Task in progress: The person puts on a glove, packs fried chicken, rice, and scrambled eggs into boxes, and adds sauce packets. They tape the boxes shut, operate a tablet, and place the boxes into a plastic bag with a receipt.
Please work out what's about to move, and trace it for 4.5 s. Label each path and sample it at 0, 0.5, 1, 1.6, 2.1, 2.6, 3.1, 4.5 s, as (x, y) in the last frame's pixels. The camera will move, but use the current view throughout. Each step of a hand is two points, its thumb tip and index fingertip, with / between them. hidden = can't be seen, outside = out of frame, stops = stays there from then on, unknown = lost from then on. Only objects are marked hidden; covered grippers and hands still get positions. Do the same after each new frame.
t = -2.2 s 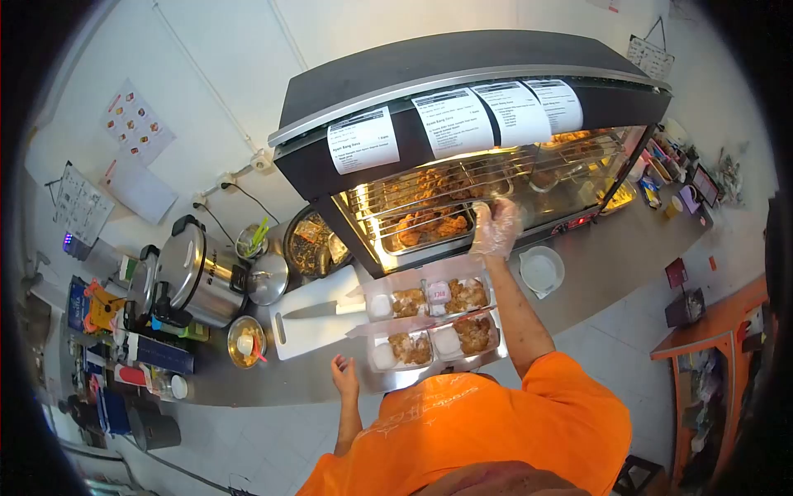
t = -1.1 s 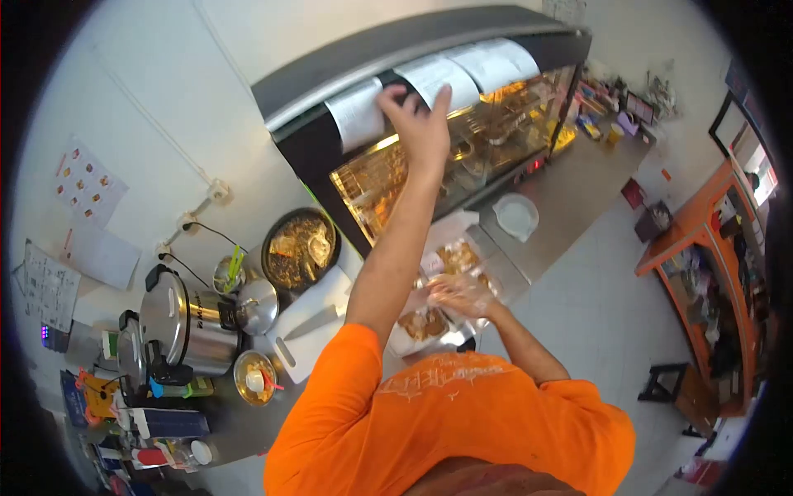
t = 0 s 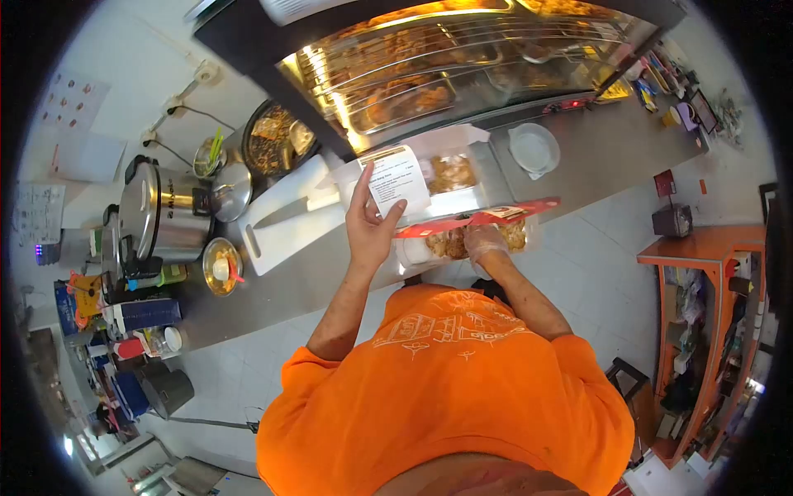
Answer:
white printed order receipt: (396, 181) (613, 149) (641, 107) (627, 106) (618, 105) (618, 107) (630, 81) (642, 114)
red takeaway box with chicken and rice: (436, 244) (575, 214) (618, 156) (622, 151) stops
red takeaway box with chicken and rice: (503, 234) (620, 199) (647, 149) (650, 139) stops
black serving scoop: hidden hidden (650, 73) (622, 64) (621, 59) (637, 70) (634, 62) (663, 129)
left hand: (403, 204)/(371, 162) (610, 171)/(599, 131) (643, 120)/(631, 96) (618, 110)/(610, 114) (609, 98)/(610, 102) (610, 102)/(609, 101) (635, 85)/(629, 88) (644, 123)/(640, 114)
right hand: (468, 232)/(471, 227) (605, 207)/(603, 198) (639, 147)/(636, 144) (598, 73)/(595, 76) (604, 77)/(591, 63) (618, 88)/(607, 83) (610, 74)/(604, 75) (640, 144)/(633, 145)

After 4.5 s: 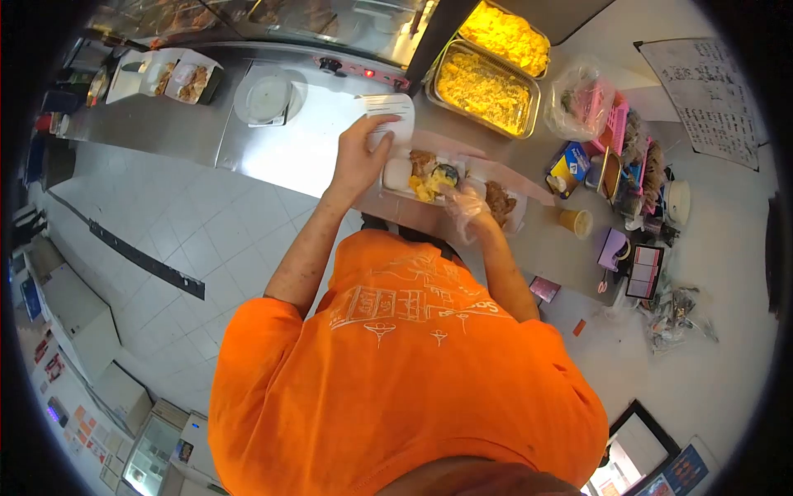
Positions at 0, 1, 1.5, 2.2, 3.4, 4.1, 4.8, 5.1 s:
white printed order receipt: (389, 117) (445, 126) (449, 99) (375, 122) (400, 128) (357, 149) (382, 142) (419, 139)
black serving scoop: (446, 176) (457, 88) (533, 95) (505, 215) (495, 105) (466, 173) (517, 87) (497, 102)
left hand: (391, 136)/(396, 119) (444, 111)/(444, 114) (453, 109)/(452, 98) (380, 142)/(383, 122) (411, 147)/(405, 123) (369, 175)/(359, 136) (388, 168)/(381, 127) (432, 167)/(416, 128)
right hand: (447, 187)/(446, 185) (452, 102)/(457, 93) (518, 94)/(525, 106) (502, 225)/(517, 206) (491, 109)/(506, 105) (454, 172)/(466, 160) (512, 94)/(513, 91) (559, 92)/(561, 89)

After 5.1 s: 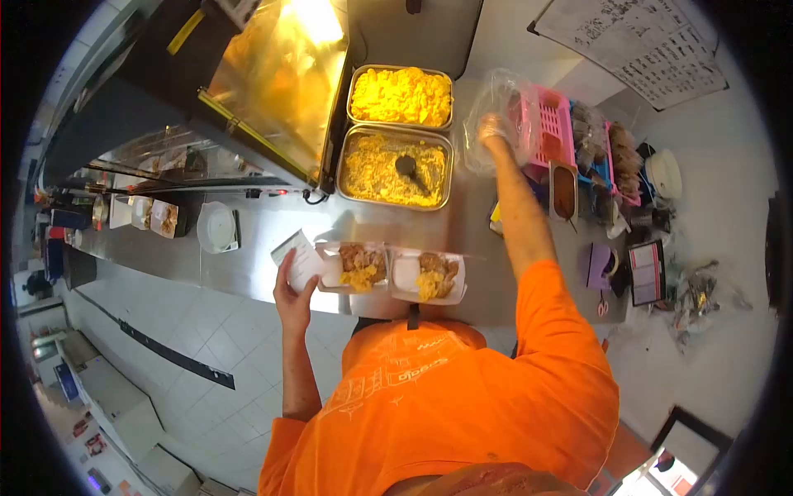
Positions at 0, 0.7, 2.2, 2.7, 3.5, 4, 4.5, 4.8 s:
white printed order receipt: (299, 259) (326, 243) (286, 267) (363, 267) (387, 288) (380, 290) stops
clear packet of dark green garnish: hidden (511, 127) (328, 263) stops
clear packet of dark green garnish: hidden (517, 126) (408, 271) stops
left hand: (317, 278)/(294, 250) (344, 261)/(319, 234) (309, 280)/(291, 266) (375, 270)/(351, 260) (396, 286)/(373, 281) (385, 289)/(364, 282) (389, 290)/(368, 283) (389, 294)/(369, 287)
right hand: (479, 126)/(483, 121) (529, 121)/(528, 119) (548, 131)/(557, 129) (646, 189)/(647, 186) (643, 187)/(639, 182) (641, 185)/(640, 186) (640, 180)/(637, 181) (636, 180)/(636, 178)

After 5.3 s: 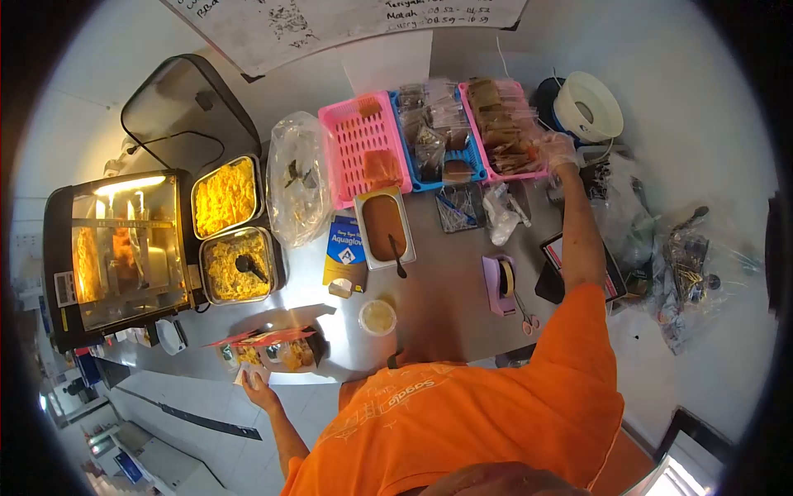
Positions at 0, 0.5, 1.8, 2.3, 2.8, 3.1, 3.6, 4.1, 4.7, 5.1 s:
white printed order receipt: (250, 373) (252, 370) (241, 404) (199, 368) (159, 351) (148, 353) (166, 364) (367, 326) stops
clear packet of brown sauce: (535, 151) (540, 157) (282, 354) (285, 352) stops
clear packet of brown sauce: (535, 151) (540, 157) (285, 350) (263, 352) (245, 353) stops
blue ballpoint pen: hidden hidden hidden hidden hidden hidden hidden hidden (439, 288) (409, 348)
left hand: (255, 375)/(245, 372) (257, 370)/(246, 366) (245, 409)/(232, 406) (224, 386)/(194, 381) (177, 354)/(161, 358) (163, 342)/(149, 350) (176, 368)/(165, 364) (370, 352)/(361, 339) (372, 355)/(357, 341) (363, 356)/(354, 341)
right hand: (539, 139)/(541, 145) (548, 160)/(544, 149) (262, 372)/(268, 362) (199, 359)/(199, 353) (194, 388)/(184, 369) (245, 377)/(242, 367) (470, 336)/(476, 335) (461, 227)/(466, 220) (438, 280)/(448, 257) (408, 342)/(406, 338)

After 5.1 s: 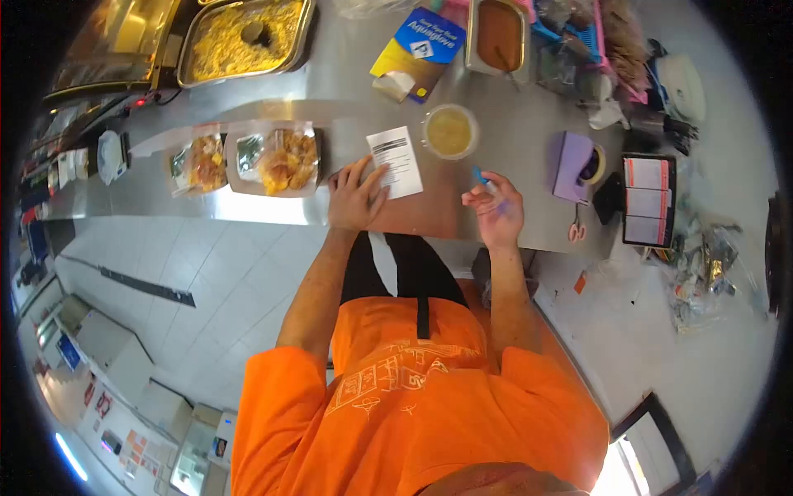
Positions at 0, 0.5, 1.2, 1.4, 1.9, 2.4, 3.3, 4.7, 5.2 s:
white printed order receipt: (395, 162) (395, 162) (395, 162) (395, 162) (395, 162) (395, 162) (389, 131) (393, 139) (393, 139)
red takeaway box with chicken and rice: (275, 160) (275, 160) (275, 160) (275, 160) (275, 160) (275, 160) (275, 160) (279, 206) (312, 186)
blue ballpoint pen: (488, 188) (457, 206) (404, 204) (412, 199) (421, 205) (417, 207) (398, 136) (397, 144) (397, 144)
right hand: (492, 179)/(487, 173) (457, 187)/(460, 203) (396, 176)/(400, 187) (401, 172)/(403, 182) (408, 178)/(410, 189) (404, 179)/(407, 192) (382, 149)/(397, 134) (373, 185)/(375, 171) (345, 186)/(365, 170)

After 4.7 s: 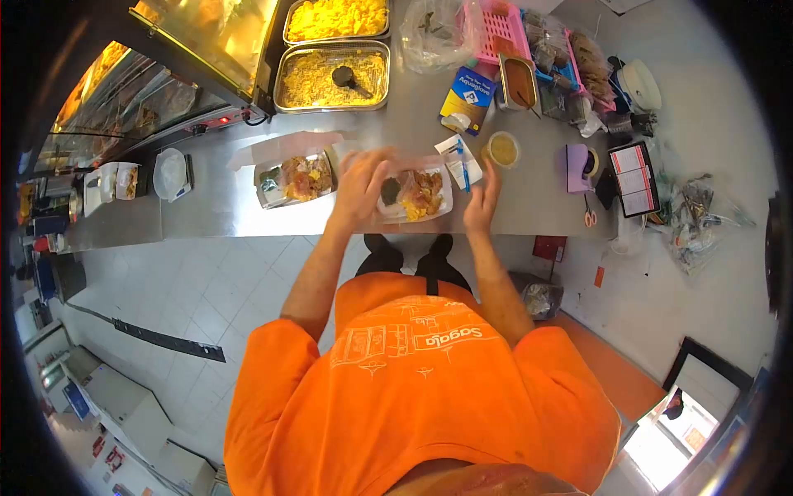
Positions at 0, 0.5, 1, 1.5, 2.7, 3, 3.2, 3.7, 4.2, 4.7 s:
red takeaway box with chicken and rice: (413, 193) (408, 196) (412, 200) (409, 200) (511, 230) (534, 200) (543, 193) (551, 190) (541, 183) (541, 184)
left hand: (388, 171)/(386, 156) (401, 209)/(376, 189) (376, 193)/(375, 187) (378, 205)/(367, 180) (495, 258)/(516, 232) (527, 228)/(542, 201) (537, 223)/(549, 192) (554, 220)/(551, 180) (356, 119)/(338, 100) (279, 188)/(253, 182)
right hand: (470, 182)/(468, 175) (438, 193)/(447, 183) (453, 185)/(453, 180) (445, 195)/(451, 185) (589, 178)/(586, 179) (582, 193)/(579, 193) (588, 199)/(585, 199) (568, 206)/(558, 210) (565, 172)/(571, 175) (325, 169)/(334, 156)

